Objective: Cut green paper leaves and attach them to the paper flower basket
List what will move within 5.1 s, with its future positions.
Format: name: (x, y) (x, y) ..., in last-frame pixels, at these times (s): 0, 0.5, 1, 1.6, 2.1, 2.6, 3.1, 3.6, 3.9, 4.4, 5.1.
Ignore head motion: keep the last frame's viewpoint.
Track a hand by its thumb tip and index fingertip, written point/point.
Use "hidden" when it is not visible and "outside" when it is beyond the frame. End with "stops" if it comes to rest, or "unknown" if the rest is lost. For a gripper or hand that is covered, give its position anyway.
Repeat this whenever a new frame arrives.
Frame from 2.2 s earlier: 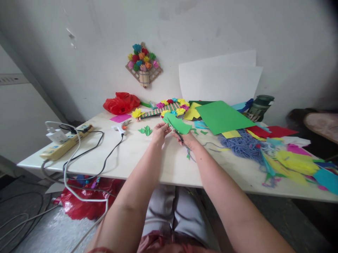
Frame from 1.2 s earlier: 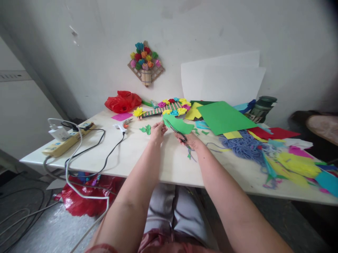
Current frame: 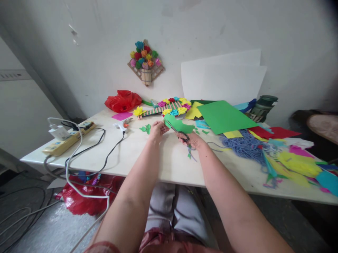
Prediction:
left hand: (165, 121)/(162, 123) (165, 120)/(161, 123) (165, 120)/(161, 123) (165, 120)/(161, 123) (162, 117)/(162, 123) (173, 123)/(168, 124) (171, 123)/(165, 120) (172, 124)/(167, 118) (174, 124)/(169, 117) (173, 124)/(168, 116) (171, 124)/(168, 117)
right hand: (175, 136)/(178, 137) (176, 136)/(180, 137) (176, 137)/(181, 137) (176, 136)/(182, 138) (175, 135)/(181, 137) (174, 134)/(177, 132) (173, 134)/(176, 132) (174, 133)/(178, 134) (174, 132)/(179, 134) (173, 131)/(179, 133) (172, 131)/(175, 128)

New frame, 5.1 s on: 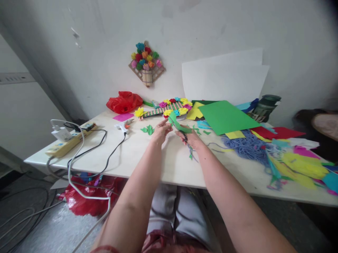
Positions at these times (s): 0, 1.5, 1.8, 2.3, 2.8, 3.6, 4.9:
green paper piece: (178, 124) (181, 125) (179, 125) (174, 124) (173, 129) (175, 130) (180, 127)
left hand: (172, 125)/(169, 118) (176, 125)/(172, 117) (173, 124)/(167, 117) (164, 125)/(158, 117) (167, 126)/(163, 117) (171, 126)/(167, 117) (177, 128)/(172, 118)
right hand: (173, 132)/(176, 129) (177, 133)/(182, 134) (175, 135)/(180, 135) (173, 136)/(178, 137) (180, 132)/(180, 138) (181, 132)/(181, 139) (179, 128)/(181, 135)

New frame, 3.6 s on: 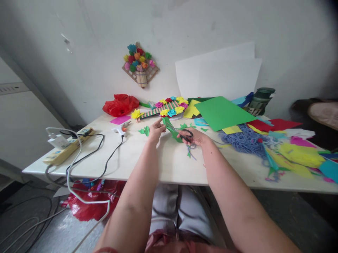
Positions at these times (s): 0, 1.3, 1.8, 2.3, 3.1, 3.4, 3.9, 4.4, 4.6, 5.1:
green paper piece: (172, 129) (177, 126) (177, 125) (178, 126) (177, 126) (178, 127) (178, 128) (179, 140) stops
left hand: (168, 125)/(163, 117) (174, 127)/(168, 118) (173, 127)/(170, 119) (173, 127)/(171, 120) (172, 126)/(170, 121) (172, 126)/(170, 121) (172, 127)/(170, 121) (171, 127)/(169, 123) (170, 126)/(167, 125) (172, 127)/(171, 125)
right hand: (178, 131)/(179, 138) (175, 128)/(178, 134) (174, 129)/(179, 134) (174, 130)/(179, 133) (174, 130)/(179, 133) (173, 130)/(178, 133) (173, 130)/(178, 134) (172, 130)/(177, 132) (174, 128)/(176, 129) (182, 133)/(183, 132)

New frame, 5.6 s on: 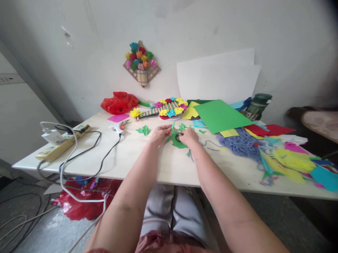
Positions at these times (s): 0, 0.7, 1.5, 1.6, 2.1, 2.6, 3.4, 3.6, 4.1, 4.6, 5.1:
small green paper leaf: (173, 126) (176, 129) (176, 127) (176, 128) (177, 129) (180, 130) (177, 129) (176, 129) (173, 123) (174, 122) (173, 124)
left hand: (173, 129)/(173, 126) (176, 132)/(176, 129) (177, 130)/(174, 133) (178, 130)/(174, 133) (180, 131)/(174, 135) (182, 134)/(177, 137) (180, 131)/(175, 134) (179, 131)/(174, 135) (176, 127)/(172, 132) (176, 126)/(174, 129) (174, 125)/(170, 129)
right hand: (180, 135)/(181, 134) (177, 129)/(177, 129) (176, 129)/(178, 129) (177, 129)/(178, 129) (178, 126)/(181, 130) (181, 125)/(185, 129) (176, 125)/(180, 130) (175, 126)/(180, 131) (174, 127)/(176, 129) (174, 126)/(177, 129) (173, 128)/(176, 132)

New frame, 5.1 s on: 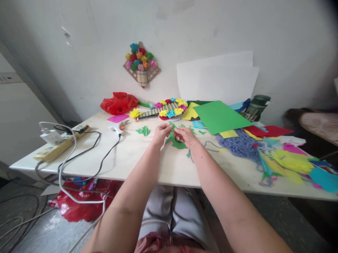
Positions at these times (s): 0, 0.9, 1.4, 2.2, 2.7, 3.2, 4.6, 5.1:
small green paper leaf: (173, 125) (173, 126) (166, 124) (159, 128) (156, 130) (159, 128) hidden (158, 127)
left hand: (174, 125)/(170, 129) (170, 122)/(168, 129) (166, 122)/(164, 126) (158, 129)/(158, 130) (173, 133)/(166, 132) (167, 133)/(167, 129) (155, 126)/(153, 121) (166, 132)/(168, 132)
right hand: (173, 129)/(176, 133) (174, 126)/(177, 131) (177, 124)/(176, 129) (181, 129)/(179, 131) (183, 130)/(181, 131) (179, 137)/(179, 134) (185, 132)/(184, 133) (177, 140)/(180, 140)

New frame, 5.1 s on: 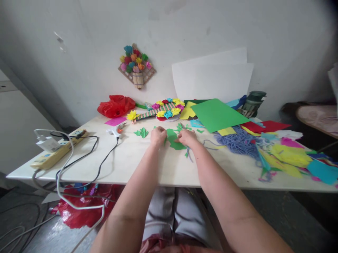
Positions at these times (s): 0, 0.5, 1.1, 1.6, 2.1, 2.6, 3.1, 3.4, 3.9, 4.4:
green paper piece: (174, 139) (174, 139) (175, 139) (175, 138) (176, 137) (175, 135) (178, 125) (174, 127) (165, 124) (162, 123)
yarn strand with green scrap: (187, 153) (187, 153) (187, 153) (192, 154) (193, 155) (191, 151) (190, 148) (180, 154) stops
left hand: (164, 132)/(166, 132) (165, 133)/(164, 131) (167, 132)/(164, 130) (168, 133)/(168, 131) (169, 132)/(170, 131) (168, 132)/(171, 130) (166, 128)/(166, 128) (172, 128)/(170, 129) (166, 123)/(163, 128) (161, 121)/(159, 127)
right hand: (176, 140)/(179, 140) (175, 139)/(177, 135) (176, 139)/(176, 134) (177, 138)/(176, 134) (177, 137)/(176, 133) (175, 139)/(174, 132) (181, 127)/(179, 124) (177, 128)/(177, 125) (180, 128)/(179, 129) (175, 131)/(176, 139)

